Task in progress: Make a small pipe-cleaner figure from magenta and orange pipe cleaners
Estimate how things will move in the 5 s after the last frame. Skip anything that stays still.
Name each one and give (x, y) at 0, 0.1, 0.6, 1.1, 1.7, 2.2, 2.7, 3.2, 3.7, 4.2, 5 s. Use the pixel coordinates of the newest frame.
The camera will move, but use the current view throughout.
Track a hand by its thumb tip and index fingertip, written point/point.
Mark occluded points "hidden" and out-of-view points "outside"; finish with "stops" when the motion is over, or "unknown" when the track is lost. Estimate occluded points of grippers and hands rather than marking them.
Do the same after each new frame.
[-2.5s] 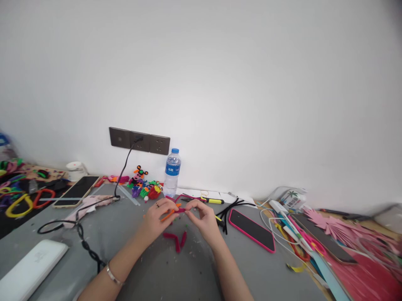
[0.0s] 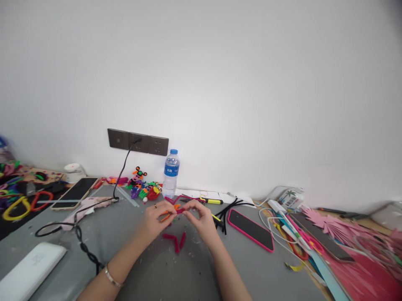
right hand: (184, 211)/(184, 210) (184, 211)/(184, 211) (184, 211)/(184, 213) (184, 211)/(184, 213) (184, 211)/(184, 213) (184, 211)/(184, 213) (184, 211)/(184, 213) (184, 211)/(184, 213) (184, 210)/(182, 211) (219, 201)/(221, 204) (218, 197)/(219, 204)

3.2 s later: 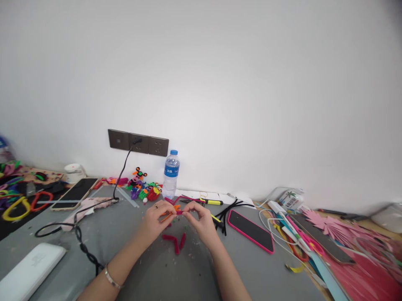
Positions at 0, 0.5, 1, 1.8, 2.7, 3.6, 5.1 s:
right hand: (184, 212)/(184, 214) (184, 211)/(182, 212) (219, 202)/(221, 205) (218, 198)/(219, 205) (182, 213)/(180, 211) (184, 212)/(183, 212) (184, 213)/(185, 214)

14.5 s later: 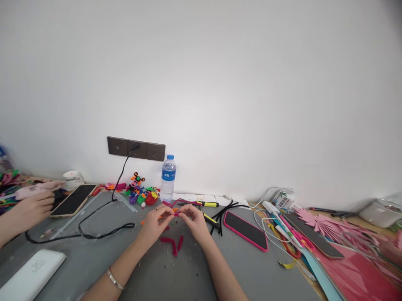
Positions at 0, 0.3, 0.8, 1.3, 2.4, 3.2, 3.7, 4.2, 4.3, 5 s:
magenta and orange pipe-cleaner figure: (175, 213) (175, 213) (174, 213) (173, 211) (174, 213) (170, 211) (172, 215) (157, 211) (163, 214) (165, 211)
pale pink hot glue gun: (36, 190) (36, 190) (36, 190) (36, 190) (36, 190) (83, 211) (83, 205) (165, 185) (177, 187) (187, 205)
left hand: (172, 215)/(174, 217) (173, 215)/(174, 217) (174, 214)/(174, 213) (173, 213)/(174, 211) (172, 214)/(172, 215) (165, 209)/(166, 210) (170, 217)/(175, 216) (167, 205)/(166, 205) (166, 205)/(165, 206) (163, 205)/(162, 204)
right hand: (179, 213)/(180, 214) (179, 212)/(180, 214) (180, 213)/(180, 214) (180, 213)/(179, 214) (135, 222)/(129, 219) (57, 236)/(67, 230) (80, 221)/(85, 210) (158, 195)/(154, 187) (170, 193)/(167, 185) (175, 216)/(178, 209)

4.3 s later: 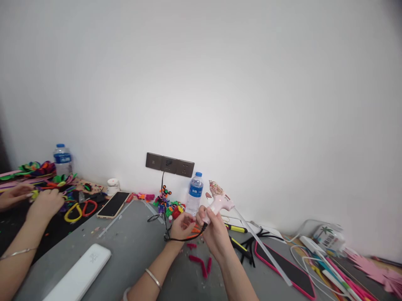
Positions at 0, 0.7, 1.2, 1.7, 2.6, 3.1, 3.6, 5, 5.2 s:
magenta and orange pipe-cleaner figure: (193, 228) (196, 226) (204, 231) (205, 232) (192, 226) stops
pale pink hot glue gun: (219, 201) (221, 222) (228, 224) (227, 225) (215, 231) (212, 231) (212, 231) (217, 230) (217, 231)
left hand: (197, 220)/(194, 220) (194, 219)/(192, 218) (203, 232)/(203, 231) (204, 234)/(203, 232) (187, 217)/(186, 218) stops
right hand: (209, 207)/(204, 199) (208, 232)/(209, 225) (213, 229)/(218, 220) (212, 231)/(216, 221) (211, 236)/(207, 249) (207, 238)/(204, 245) (208, 237)/(204, 242) (210, 235)/(208, 245) (211, 235)/(208, 244)

